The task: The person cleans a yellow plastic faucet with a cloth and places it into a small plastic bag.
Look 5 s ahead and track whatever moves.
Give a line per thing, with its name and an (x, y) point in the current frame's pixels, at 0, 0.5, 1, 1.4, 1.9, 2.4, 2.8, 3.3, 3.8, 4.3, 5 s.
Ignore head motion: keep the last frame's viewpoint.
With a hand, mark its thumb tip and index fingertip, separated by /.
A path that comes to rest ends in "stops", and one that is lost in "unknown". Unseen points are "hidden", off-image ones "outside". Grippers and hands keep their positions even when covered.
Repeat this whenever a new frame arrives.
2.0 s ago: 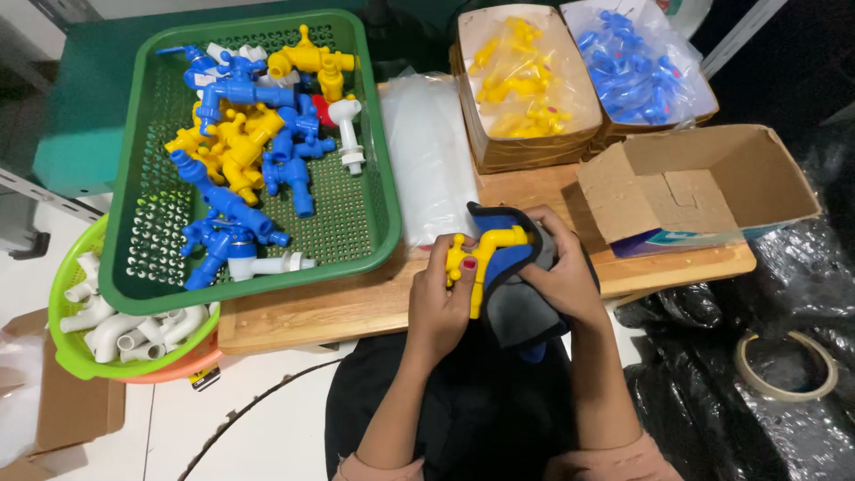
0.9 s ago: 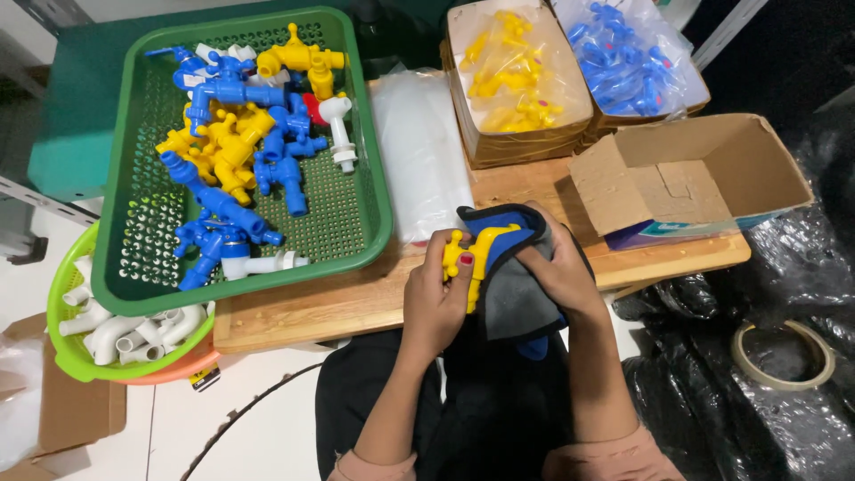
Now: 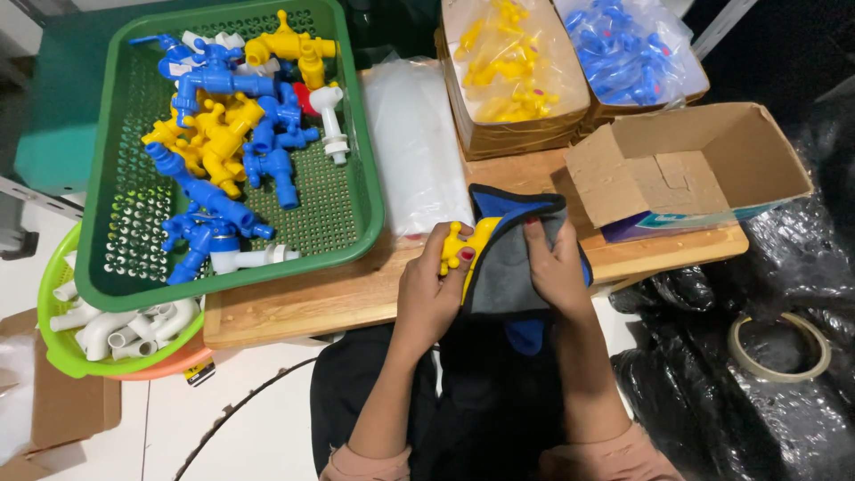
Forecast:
blue and grey cloth: (514, 261) (512, 260) (518, 266) (518, 267) (520, 269) (529, 276) (527, 281) (516, 281) stops
left hand: (474, 249)/(469, 232) (464, 243)/(462, 229) (469, 247)/(466, 232) (464, 249)/(465, 231) (462, 251)/(463, 232) (462, 252)/(466, 234) (463, 251)/(463, 233) (484, 265)/(481, 239) (479, 258)/(469, 239) (474, 266)/(474, 240) (474, 262)/(470, 243)
right hand: (537, 220)/(526, 204) (518, 234)/(523, 208) (543, 227)/(525, 223) (523, 233)/(531, 239) (549, 237)/(544, 224) (543, 253)/(539, 220) (547, 247)/(541, 222) (509, 253)/(516, 252) (516, 263)/(512, 234) (517, 243)/(528, 259) (511, 247)/(510, 252)

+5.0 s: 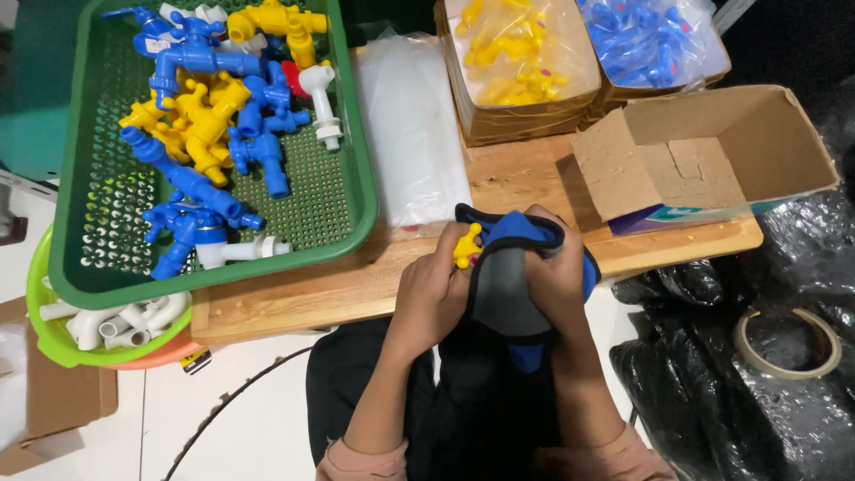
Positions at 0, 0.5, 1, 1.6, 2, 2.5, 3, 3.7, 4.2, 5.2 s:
yellow plastic faucet: (469, 249) (468, 250) (480, 258) stops
right hand: (512, 241)/(512, 247) (519, 260)/(508, 245) (532, 277)/(507, 237) (511, 269)/(504, 236) (511, 266)/(506, 237) (522, 271)/(506, 233) (508, 267)/(506, 232) (513, 270)/(504, 234) (517, 266)/(503, 235) (525, 264)/(508, 240)

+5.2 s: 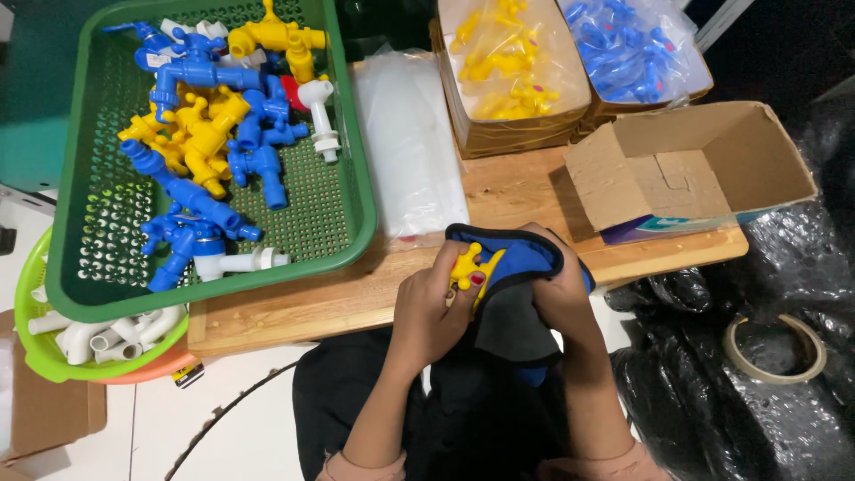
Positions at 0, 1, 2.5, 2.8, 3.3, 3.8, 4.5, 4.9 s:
yellow plastic faucet: (477, 267) (482, 267) (465, 261) (483, 264) (482, 264) (492, 258) (491, 236) (465, 255)
blue and grey cloth: (516, 294) (516, 296) (513, 292) (517, 292) (519, 285) (521, 283) (533, 291) (523, 304)
left hand: (478, 274)/(468, 254) (476, 273)/(472, 249) (472, 277)/(471, 242) (476, 267)/(469, 243) (478, 264)/(470, 250) (480, 273)/(480, 248) (443, 255)/(418, 204) (469, 280)/(461, 231)
right hand: (519, 272)/(503, 248) (528, 283)/(502, 244) (519, 266)/(507, 258) (515, 285)/(497, 239) (529, 258)/(542, 238) (521, 261)/(529, 246) (529, 276)/(535, 268) (504, 299)/(505, 283)

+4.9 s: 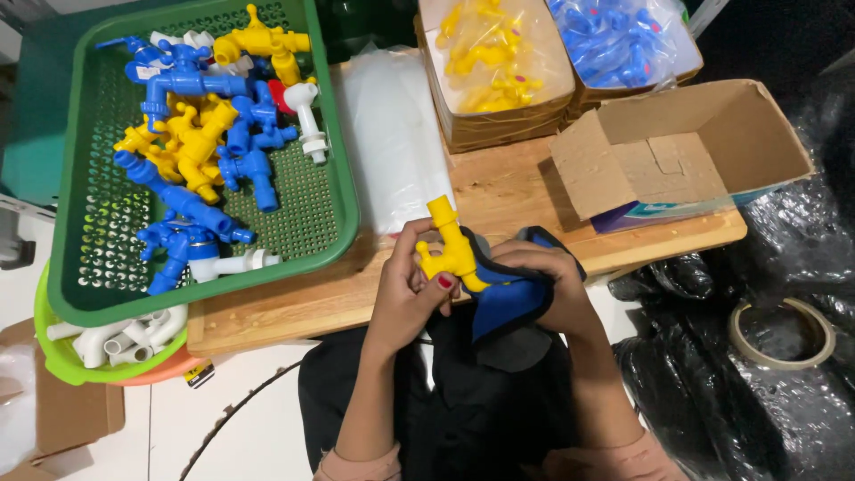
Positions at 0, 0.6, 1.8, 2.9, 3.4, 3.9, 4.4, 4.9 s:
yellow plastic faucet: (453, 250) (446, 244) (443, 271) (471, 248) stops
blue and grey cloth: (513, 297) (500, 290) (532, 278) (500, 291) (502, 277) stops
left hand: (454, 274)/(448, 226) (427, 251)/(438, 232) (410, 270)/(424, 245) (446, 268)/(457, 240) (449, 275)/(459, 248) (448, 269)/(460, 242) stops
right hand: (494, 293)/(496, 276) (475, 278)/(475, 257) (466, 277)/(477, 209) (470, 286)/(482, 228) (481, 275)/(489, 237) (478, 273)/(484, 238) (475, 278)/(492, 232) (483, 273)/(489, 236)

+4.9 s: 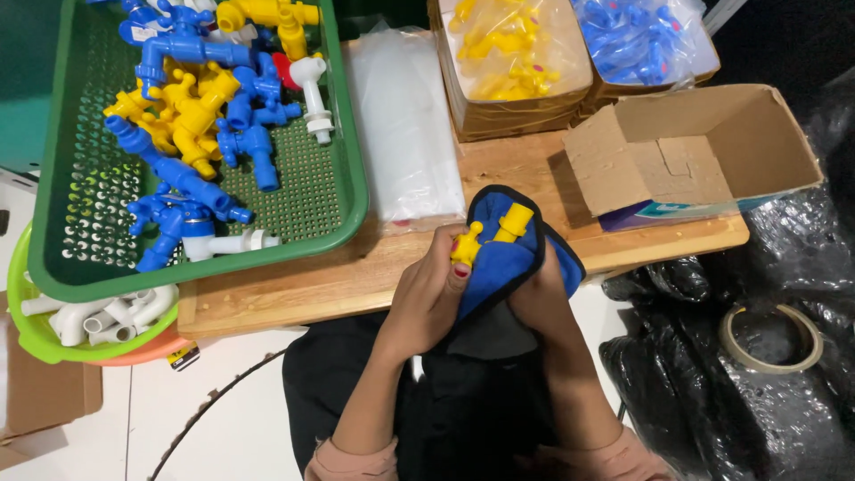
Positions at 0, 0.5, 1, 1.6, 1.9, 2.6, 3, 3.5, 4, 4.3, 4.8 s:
yellow plastic faucet: (485, 238) (481, 237) (484, 253) (493, 251) (494, 233) (500, 230) (495, 230) (499, 231) (499, 218) stops
blue and grey cloth: (506, 273) (504, 269) (513, 285) (515, 285) (520, 270) (529, 270) (524, 270) (526, 269) (518, 263) stops
left hand: (462, 260)/(470, 234) (460, 256)/(468, 232) (443, 261)/(471, 238) (457, 250)/(466, 230) (479, 252)/(460, 194) (486, 281)/(476, 200) (486, 276)/(476, 197) (484, 300)/(481, 199) (471, 306)/(476, 213) (471, 306)/(472, 215) (466, 307)/(470, 220)
right hand: (488, 267)/(496, 230) (483, 263)/(494, 226) (472, 308)/(509, 223) (464, 299)/(495, 226) (481, 302)/(502, 251) (500, 287)/(516, 249) (477, 266)/(497, 223) (470, 254)/(487, 216) (485, 227)/(491, 213) (491, 238)/(500, 221) (490, 238)/(500, 215)

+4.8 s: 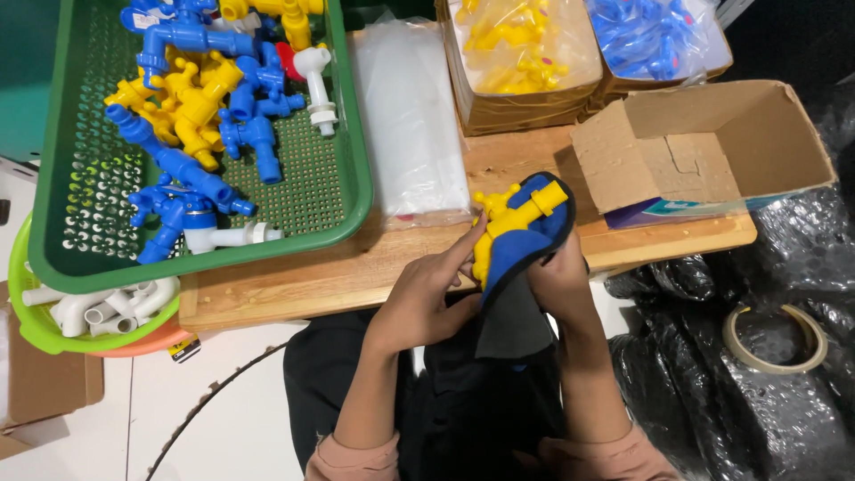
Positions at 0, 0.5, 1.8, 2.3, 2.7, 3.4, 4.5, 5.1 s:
yellow plastic faucet: (510, 220) (514, 220) (508, 219) (511, 207) (514, 211) (503, 213) (484, 243) (480, 232)
blue and grey cloth: (522, 265) (526, 268) (529, 270) (514, 269) (514, 272) (520, 263) (511, 297) (514, 285)
left hand: (471, 305)/(477, 218) (471, 305)/(484, 219) (475, 301)/(486, 221) (465, 302)/(486, 224) (474, 304)/(485, 228) (486, 282)/(482, 212) (437, 230)/(482, 253) (429, 223)/(479, 248)
right hand: (497, 236)/(507, 213) (496, 239)/(508, 210) (494, 237)/(509, 197) (509, 232)/(525, 199) (500, 237)/(523, 198) (503, 247)/(516, 218) (478, 271)/(484, 253) (494, 257)/(499, 232)

